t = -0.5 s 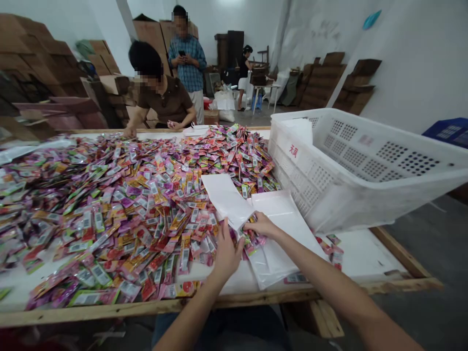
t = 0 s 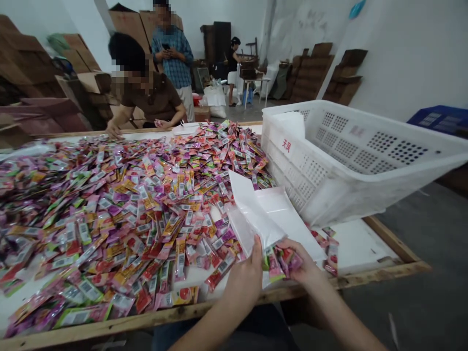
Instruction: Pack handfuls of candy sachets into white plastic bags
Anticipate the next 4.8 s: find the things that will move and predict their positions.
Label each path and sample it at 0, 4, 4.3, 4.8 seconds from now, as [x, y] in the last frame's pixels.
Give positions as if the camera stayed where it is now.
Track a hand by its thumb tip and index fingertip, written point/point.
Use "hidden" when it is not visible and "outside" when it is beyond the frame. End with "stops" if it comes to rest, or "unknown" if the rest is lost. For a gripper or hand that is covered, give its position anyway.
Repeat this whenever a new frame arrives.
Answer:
white plastic bag: [254, 216] [256, 242] [258, 243] [266, 265]
left hand: [251, 268]/[255, 239] [258, 274]/[259, 264] [254, 272]/[258, 274] [260, 303]/[270, 299]
right hand: [277, 249]/[277, 249] [263, 272]/[257, 270] [263, 290]/[260, 293] [268, 323]/[271, 328]

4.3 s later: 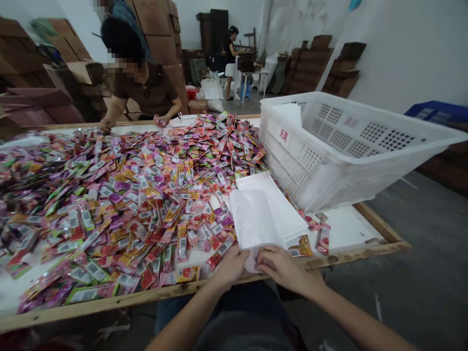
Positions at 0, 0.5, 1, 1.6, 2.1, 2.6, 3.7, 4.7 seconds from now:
white plastic bag: [255, 224] [263, 243] [255, 254] [253, 242] [255, 242] hidden outside outside
left hand: [251, 250]/[255, 253] [257, 276]/[266, 273] [229, 274]/[233, 278] [234, 280]/[242, 276] [240, 250]/[240, 251] unknown
right hand: [259, 266]/[257, 269] [263, 291]/[266, 296] [342, 313]/[327, 299] [285, 280]/[276, 276] [267, 240]/[266, 248] [261, 255]/[260, 261] [227, 205]/[232, 195] [192, 193]/[193, 181]

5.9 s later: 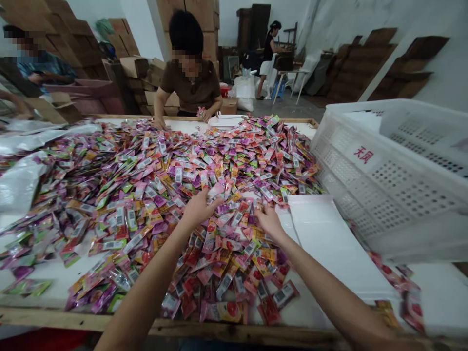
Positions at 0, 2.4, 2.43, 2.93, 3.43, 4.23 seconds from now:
handful of colorful candy sachets: hidden [201, 187] [201, 186] [215, 190] [216, 180] [213, 175]
left hand: [216, 201]/[212, 196] [209, 194]/[210, 196] [210, 191]/[210, 193] [225, 197]/[219, 195] [226, 188]/[220, 189] [220, 180]/[218, 178]

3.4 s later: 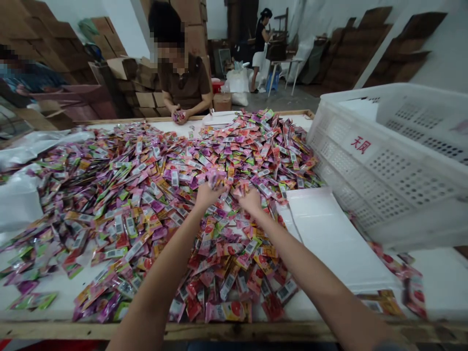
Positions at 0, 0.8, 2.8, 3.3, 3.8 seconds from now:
handful of colorful candy sachets: [213, 180] [209, 175] [220, 179] [225, 184] [214, 181]
left hand: [223, 188]/[218, 189] [216, 180]/[215, 179] [227, 185]/[218, 184] [230, 192]/[219, 187] [222, 187]/[217, 188]
right hand: [235, 197]/[238, 197] [262, 204]/[264, 198] [256, 193]/[259, 188] [263, 192]/[270, 190] [274, 194]/[281, 190]

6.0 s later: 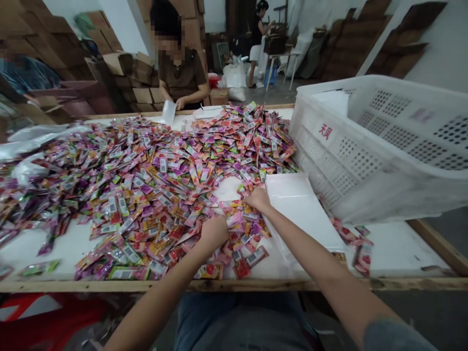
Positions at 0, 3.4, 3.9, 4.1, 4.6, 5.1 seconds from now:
handful of colorful candy sachets: hidden hidden [307, 211] [307, 214] [300, 229] [290, 239]
white plastic bag: [303, 213] [241, 218] [248, 225] stops
white plastic bag: hidden [289, 220] [265, 209] [266, 204] [263, 203] [260, 203]
left hand: [228, 231]/[226, 224] [265, 231]/[256, 219] [282, 248]/[286, 242] [283, 245]/[286, 245] [279, 222]/[281, 231] [282, 225]/[286, 230]

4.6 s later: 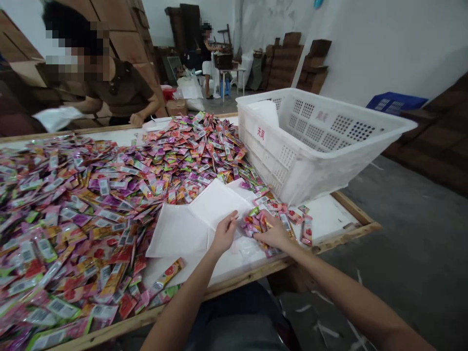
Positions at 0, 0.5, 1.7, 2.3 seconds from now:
handful of colorful candy sachets: [255, 223] [249, 235] [245, 232] [238, 225]
white plastic bag: [221, 207] [218, 207] [224, 193] [224, 194]
left hand: [236, 222]/[239, 229] [239, 223]/[243, 227] [234, 219]/[238, 215] [226, 220]/[224, 217]
right hand: [254, 235]/[256, 222] [250, 239]/[243, 225] [239, 226]/[242, 221] [235, 223]/[239, 216]

